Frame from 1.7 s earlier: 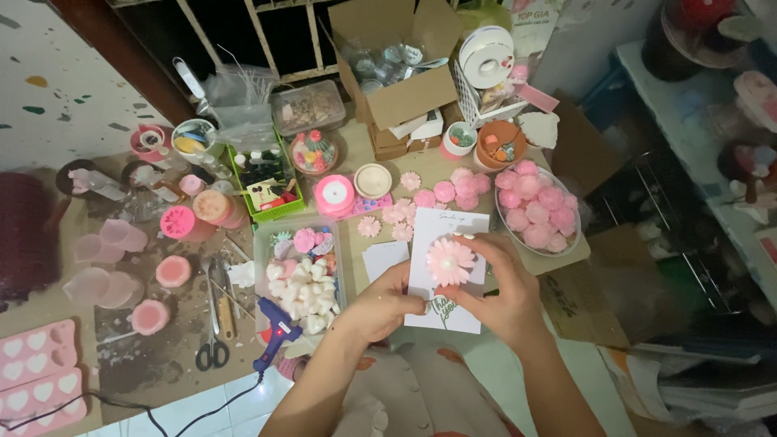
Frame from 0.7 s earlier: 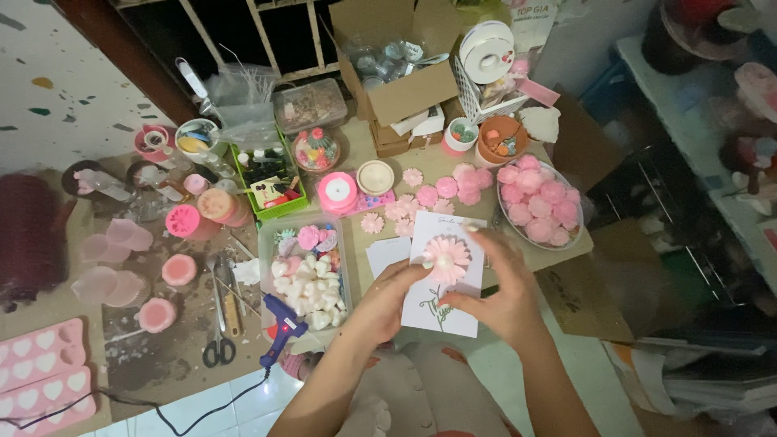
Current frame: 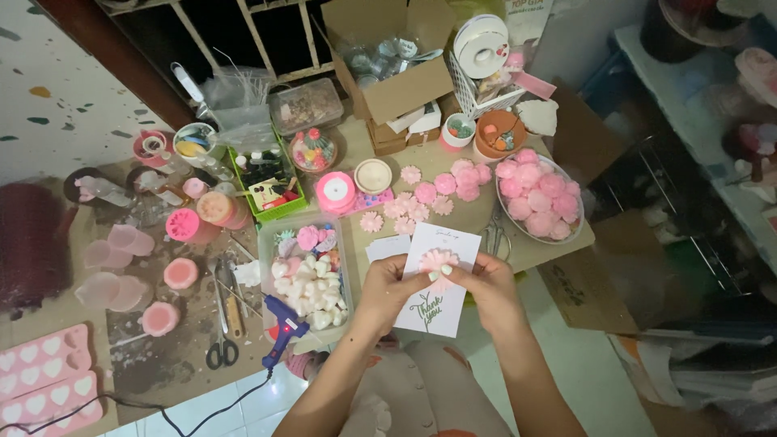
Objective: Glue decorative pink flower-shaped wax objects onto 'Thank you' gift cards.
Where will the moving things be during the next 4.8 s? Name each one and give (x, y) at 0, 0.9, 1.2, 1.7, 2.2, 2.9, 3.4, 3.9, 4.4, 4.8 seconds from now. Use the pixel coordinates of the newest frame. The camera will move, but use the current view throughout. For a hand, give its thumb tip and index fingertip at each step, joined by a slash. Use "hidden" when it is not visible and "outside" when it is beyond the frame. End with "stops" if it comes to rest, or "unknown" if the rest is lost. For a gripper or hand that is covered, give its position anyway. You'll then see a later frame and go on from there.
white thank-you card: (437, 282) (455, 247) stops
pink wax flower: (438, 267) (453, 240) stops
pink wax flower: (407, 203) (407, 203) (407, 203) (407, 203) (407, 203) (407, 203) (415, 195) (344, 262) (181, 317) (151, 329)
blue hot glue gun: (287, 324) (287, 324) (287, 324) (287, 324) (287, 324) (287, 324) (287, 324) (287, 324) (287, 324) (303, 312)
left hand: (431, 276)/(435, 268) (375, 309)/(377, 302) (373, 312)/(374, 305) (366, 324)/(368, 315) (357, 341)/(361, 332) (362, 343)/(366, 335) (361, 349)/(367, 343) (333, 269)/(338, 254) (171, 320)/(179, 312) (134, 329)/(145, 319)
right hand: (449, 271)/(448, 256) (454, 238)/(457, 228) (453, 240)/(464, 222) (448, 241)/(458, 223) (409, 260)/(420, 252) (417, 237)/(423, 231) (411, 212)/(410, 188) (366, 244)/(336, 261) (318, 313)/(328, 312) (304, 325)/(305, 330)

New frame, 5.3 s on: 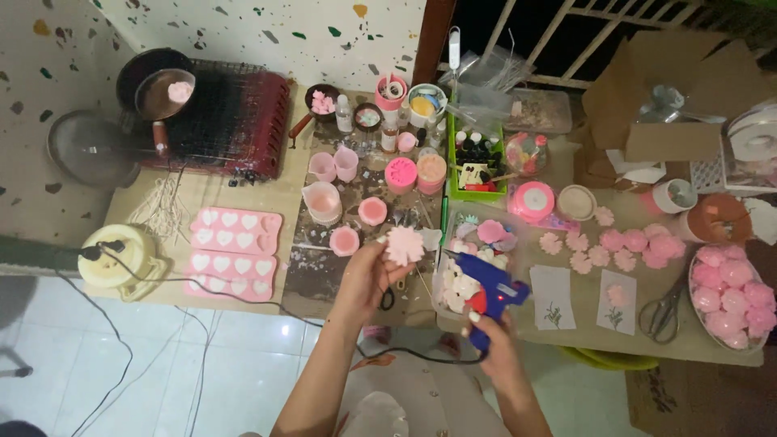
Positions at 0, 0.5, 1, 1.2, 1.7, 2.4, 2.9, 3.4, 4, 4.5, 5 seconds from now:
pink wax flower: (404, 245) (409, 238) (405, 235) (405, 237) (403, 237) (398, 234) (397, 233) (396, 233) (395, 234) (461, 261) (570, 308)
blue hot glue gun: (492, 289) (492, 289) (473, 285) (467, 283) (468, 283) (466, 291) (463, 290) (471, 292) (481, 298) (463, 301) (465, 295)
left hand: (383, 242)/(400, 238) (403, 256)/(412, 229) (380, 242)/(398, 224) (380, 241)/(396, 226) (379, 241)/(396, 225) (374, 240)/(389, 223) (374, 237)/(391, 222) (370, 239)/(384, 221) (369, 243)/(388, 225) (435, 265)/(452, 253) (555, 311)/(567, 297)
right hand: (474, 317)/(474, 299) (469, 320)/(470, 301) (468, 302)/(465, 302) (461, 296)/(454, 297) (461, 297)/(460, 298) (457, 308)/(458, 301) (455, 307)/(458, 304) (461, 307)/(465, 306) (481, 304)/(476, 302) (466, 305)/(477, 311) (559, 333)/(591, 304)

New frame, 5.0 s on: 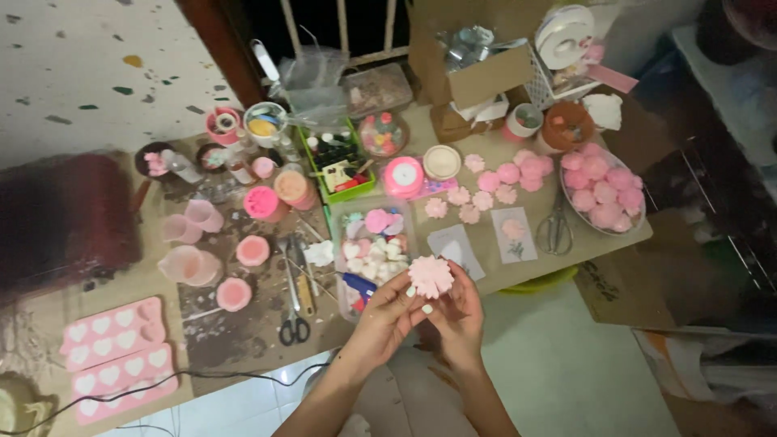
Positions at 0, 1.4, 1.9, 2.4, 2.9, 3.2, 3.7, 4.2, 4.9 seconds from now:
pink wax flower: (430, 277) (566, 219) (573, 208) (578, 197) (573, 203) (573, 202) (574, 204) (534, 212) (530, 222)
white thank-you card: (456, 251) (481, 242) (549, 216) (555, 215) (557, 213) (559, 213) (559, 215) (545, 220) (540, 231)
stack of white thank-you cards: (456, 252) (482, 244) (551, 218) (557, 216) (559, 214) (560, 215) (560, 217) (549, 221) (543, 233)
left hand: (412, 288)/(426, 267) (481, 261)/(471, 243) (542, 263)/(535, 223) (546, 261)/(540, 224) (548, 261)/(543, 222) (550, 262)/(544, 223) (547, 265)/(544, 226) (535, 264)/(531, 227) (534, 238)/(534, 236)
right hand: (428, 304)/(450, 263) (583, 225)/(562, 203) (567, 232)/(589, 182) (564, 223)/(613, 167) (558, 227)/(605, 177) (556, 226)/(603, 178) (555, 227)/(599, 181) (564, 212)/(564, 187) (544, 226)/(540, 201)

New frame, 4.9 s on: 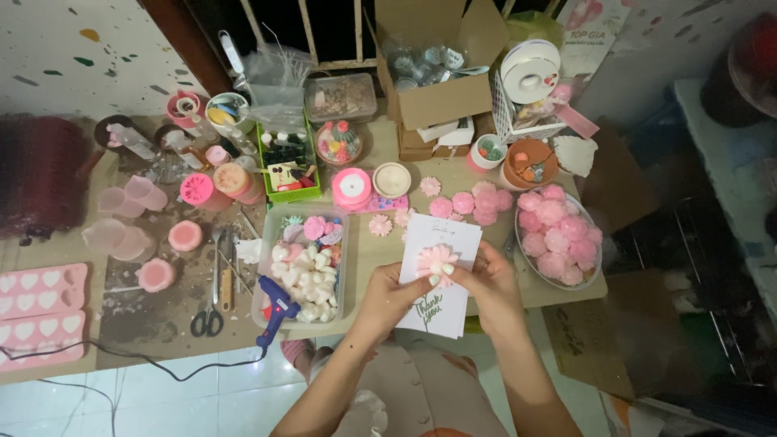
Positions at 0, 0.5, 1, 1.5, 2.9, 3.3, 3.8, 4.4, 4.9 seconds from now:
pink wax flower: (437, 263) (442, 271) (438, 275) (437, 276) (526, 240) (472, 269) (464, 260) (466, 252) (471, 248)
white thank-you card: (436, 276) (440, 281) (436, 284) (434, 285) (515, 247) (469, 277) (464, 268) (468, 261) (471, 256)
stack of white thank-you cards: (437, 278) (441, 284) (437, 286) (435, 288) (372, 262) (342, 273) (326, 287) (292, 290) (157, 314)
left hand: (432, 282)/(437, 279) (435, 289)/(440, 285) (431, 292)/(434, 288) (429, 291)/(434, 288) (364, 268)/(367, 261) (334, 280)/(335, 269) (318, 296)/(321, 288) (288, 303)/(286, 294) (158, 322)/(157, 314)
right hand: (451, 270)/(457, 242) (447, 272)/(453, 245) (453, 267)/(470, 233) (452, 269)/(466, 240) (533, 243)/(533, 229) (477, 271)/(476, 261) (467, 261)/(466, 250) (471, 246)/(485, 231) (394, 266)/(395, 252)

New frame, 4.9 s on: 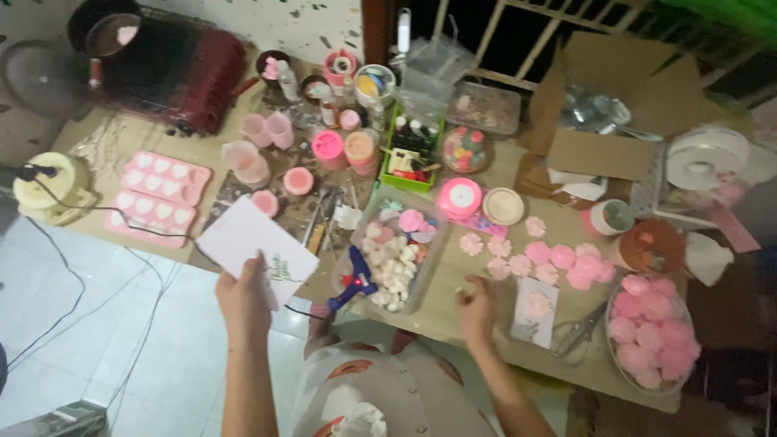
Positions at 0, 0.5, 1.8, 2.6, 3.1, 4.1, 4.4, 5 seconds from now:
stack of white thank-you cards: (257, 251) (243, 200) (313, 227) (361, 254) (358, 239) stops
pink wax flower: (471, 244) (471, 244) (471, 244) (471, 244) (471, 244) (405, 223) (289, 201) (228, 192)
blue hot glue gun: (357, 278) (354, 280) (378, 288) (405, 294) (412, 334) (445, 316) (280, 256) (176, 231)
left hand: (255, 258)/(254, 250) (245, 212)/(247, 204) (306, 234)/(317, 230) (360, 253)/(361, 239) (425, 245)/(435, 229) (394, 212)/(422, 229) (264, 189)/(314, 194) (204, 178)/(259, 181)
right hand: (462, 293)/(468, 279) (362, 297)/(366, 313) (381, 306)/(385, 299) (402, 300)/(404, 294) (399, 339)/(399, 330) (427, 331)/(427, 314) (328, 291)/(334, 280) (262, 276)/(276, 269)

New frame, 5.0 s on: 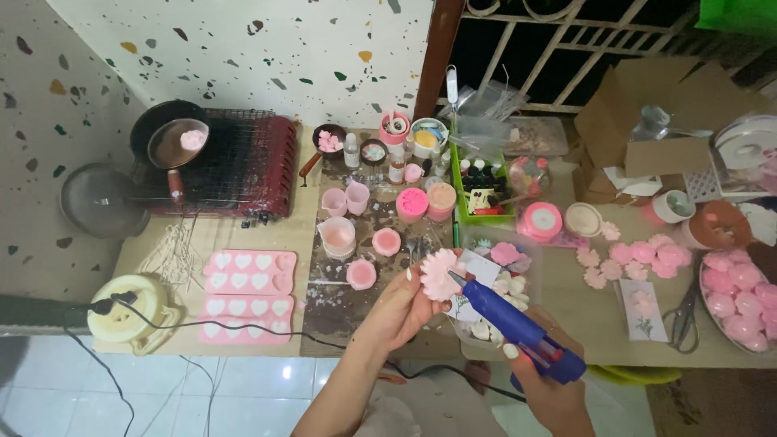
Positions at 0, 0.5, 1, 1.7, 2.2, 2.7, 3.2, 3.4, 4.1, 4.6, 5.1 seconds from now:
pink wax flower: (442, 274) (439, 273) (437, 270) (435, 269) (434, 270) (418, 269) (424, 284) (428, 291) (470, 305) (510, 333) (582, 369)
blue hot glue gun: (520, 331) (511, 326) (507, 338) (506, 344) (513, 345) (563, 333) (544, 354) (529, 344) (529, 317) stops
left hand: (413, 266)/(451, 256) (411, 263)/(451, 253) (406, 259)/(450, 251) (406, 259)/(451, 249) (407, 259)/(449, 250) (390, 265)/(429, 251) (411, 277)/(423, 280) (418, 284)/(431, 292) (455, 300)/(468, 304) (492, 322)/(510, 331) (458, 289)/(443, 278)
right hand: (507, 349)/(511, 339) (501, 345)/(510, 326) (499, 360)/(507, 340) (500, 366)/(517, 334) (500, 362)/(506, 351) (550, 340)/(542, 325) (546, 359)/(530, 349) (526, 349)/(520, 350) (505, 338)/(500, 329) (521, 347)/(521, 319) (616, 394)/(588, 354)

